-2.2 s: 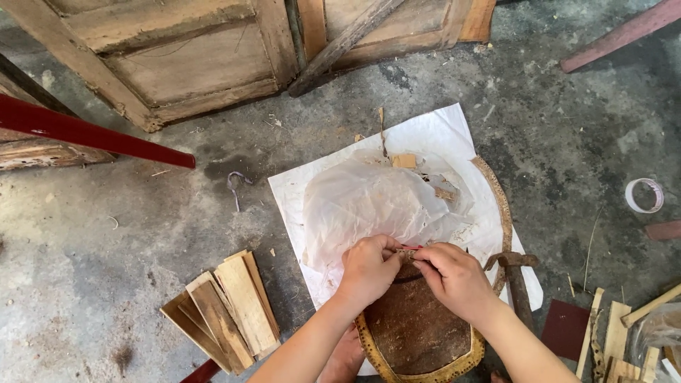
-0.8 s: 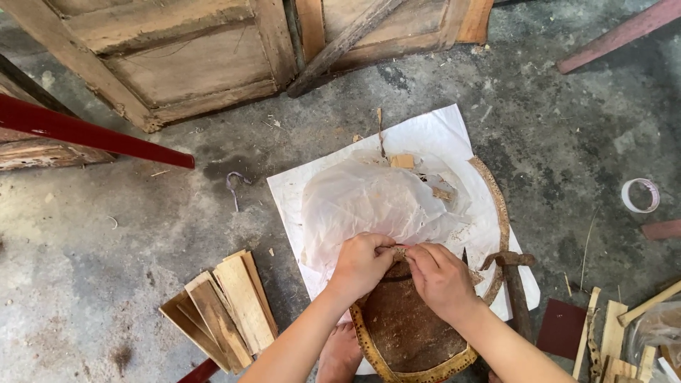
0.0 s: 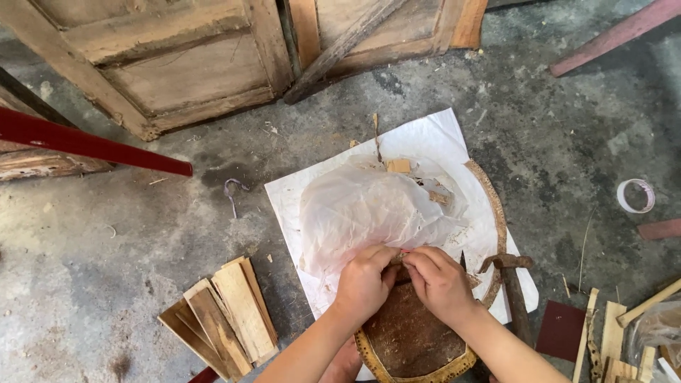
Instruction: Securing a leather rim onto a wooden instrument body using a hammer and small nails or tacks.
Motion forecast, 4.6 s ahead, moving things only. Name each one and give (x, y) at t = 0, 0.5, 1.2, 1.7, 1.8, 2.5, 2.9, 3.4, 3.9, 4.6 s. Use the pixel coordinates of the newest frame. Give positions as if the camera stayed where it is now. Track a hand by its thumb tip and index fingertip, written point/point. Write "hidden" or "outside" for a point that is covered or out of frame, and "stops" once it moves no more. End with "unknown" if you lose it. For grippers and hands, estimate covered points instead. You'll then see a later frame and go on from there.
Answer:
claw hammer with wooden handle: (512, 284) (512, 284) (510, 287) (564, 276) (571, 282) (442, 286) (440, 287) (444, 287) (465, 288) (496, 283)
right hand: (412, 267)/(406, 259) (545, 270)/(550, 262) (499, 305)/(524, 290) (543, 283)/(550, 284) (546, 297)/(552, 288) (445, 312)/(448, 289) (443, 315)/(441, 284) (450, 319)/(453, 281) (464, 323)/(472, 298) (499, 304)/(513, 300)

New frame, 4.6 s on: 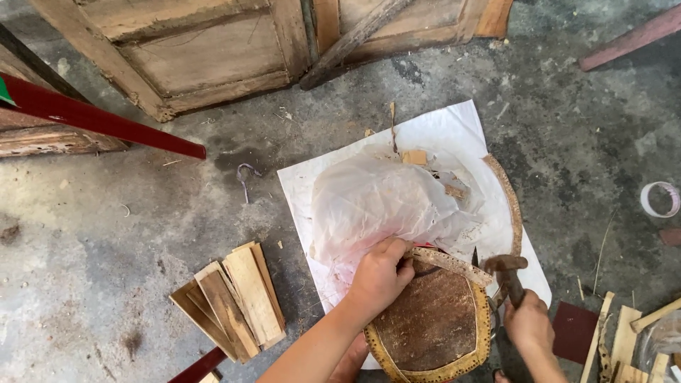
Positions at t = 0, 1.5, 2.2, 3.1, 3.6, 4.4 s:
claw hammer with wooden handle: (510, 282) hidden (505, 279) (521, 297) (504, 280) (506, 289)
right hand: (510, 303)/(525, 300) (492, 256)/(489, 246) (499, 292)/(519, 279) (420, 266)/(417, 256) (495, 292)/(520, 278) (492, 311)/(484, 266)

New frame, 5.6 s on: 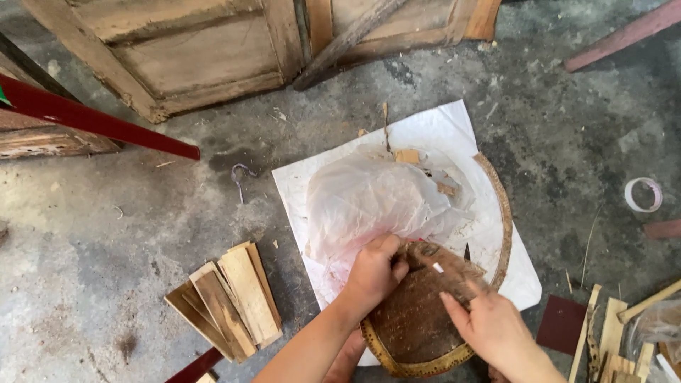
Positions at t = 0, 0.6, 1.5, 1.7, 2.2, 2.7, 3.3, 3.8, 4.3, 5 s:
claw hammer with wooden handle: (451, 277) (469, 283) (467, 274) (543, 261) (497, 274) (500, 257) stops
left hand: (399, 265)/(402, 255) (401, 260)/(404, 247) (402, 267)/(406, 254) (403, 263)/(405, 251) (402, 262)/(403, 248) (402, 265)/(405, 248) (404, 263)/(406, 245) stops
right hand: (447, 299)/(453, 272) (457, 312)/(461, 294) (459, 307)/(477, 314) (525, 283)/(537, 268) (497, 299)/(512, 280) (432, 260)/(431, 250) (407, 249)/(405, 246) (413, 252)/(410, 251) (442, 252)/(433, 247) (494, 270)/(494, 261)

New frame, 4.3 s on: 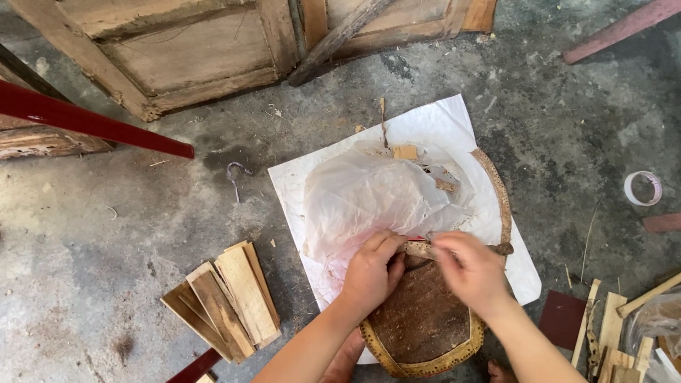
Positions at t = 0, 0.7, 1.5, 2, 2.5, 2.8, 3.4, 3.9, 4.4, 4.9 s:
claw hammer with wooden handle: (502, 251) (502, 251) (502, 251) (499, 268) (548, 276) (454, 278) (450, 276) (455, 279) (453, 280) (469, 295)
right hand: (440, 249)/(431, 245) (492, 267)/(493, 258) (512, 255)/(518, 240) (492, 294)/(505, 272) (511, 288)/(515, 285) (447, 301)/(447, 275) (453, 300)/(451, 269) (454, 304)/(452, 278) (446, 299)/(451, 277) (458, 306)/(452, 273)

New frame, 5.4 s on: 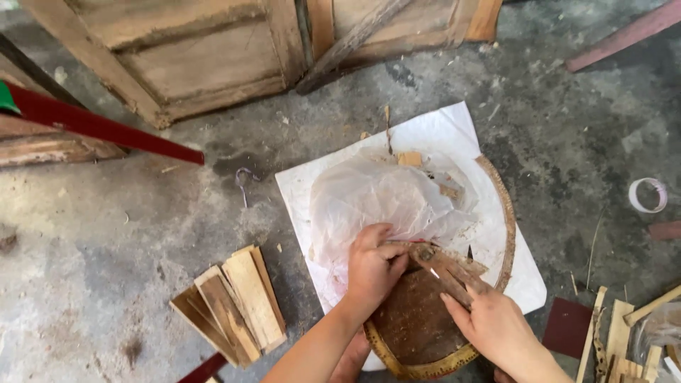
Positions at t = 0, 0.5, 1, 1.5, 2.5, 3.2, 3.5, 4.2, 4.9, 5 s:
claw hammer with wooden handle: (449, 277) (467, 273) (459, 275) (464, 276) (458, 275) (524, 253) (510, 259) (513, 287) (545, 272) (545, 272)
left hand: (405, 259)/(406, 251) (406, 258)/(406, 250) (407, 255)/(408, 246) (407, 255)/(409, 254) (405, 257)/(408, 253) (403, 255)/(403, 253) (405, 256)/(402, 240) (386, 257)/(384, 223) (386, 252)/(380, 240) (383, 252)/(380, 241)
right hand: (448, 304)/(443, 272) (461, 300)/(469, 276) (457, 305)/(458, 272) (461, 309)/(462, 289) (455, 303)/(459, 275) (518, 270)/(534, 260) (507, 280)/(520, 265) (531, 268)/(532, 248) (461, 286)/(463, 257) (457, 296)/(472, 256)

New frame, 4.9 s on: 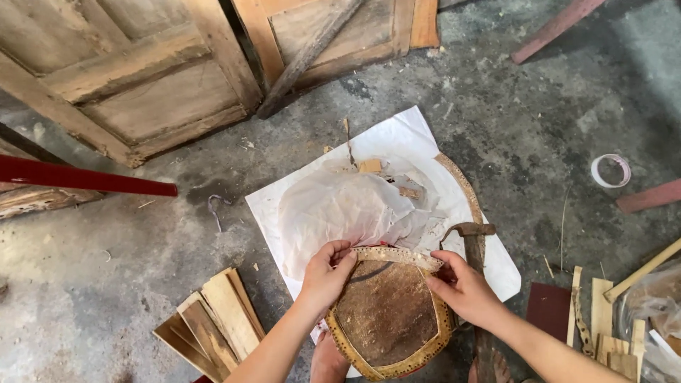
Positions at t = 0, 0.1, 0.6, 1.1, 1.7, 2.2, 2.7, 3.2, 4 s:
wooden instrument body with leather rim: (390, 312) (391, 313) (394, 310) (391, 313) (404, 307) stops
left hand: (353, 257)/(350, 247) (351, 257)/(350, 248) (335, 268)/(338, 263) (345, 278)/(351, 272) (348, 267)/(342, 259) (367, 257)/(363, 251) (375, 248)/(371, 247) (371, 250)/(370, 252) (374, 250)/(370, 253)
right hand: (430, 283)/(432, 255) (428, 293)/(442, 253) (432, 303)/(449, 266) (422, 310)/(441, 281) (435, 296)/(451, 261) (431, 275)/(434, 234) (400, 255)/(390, 237) (396, 256)/(389, 242) (386, 249)/(375, 247)

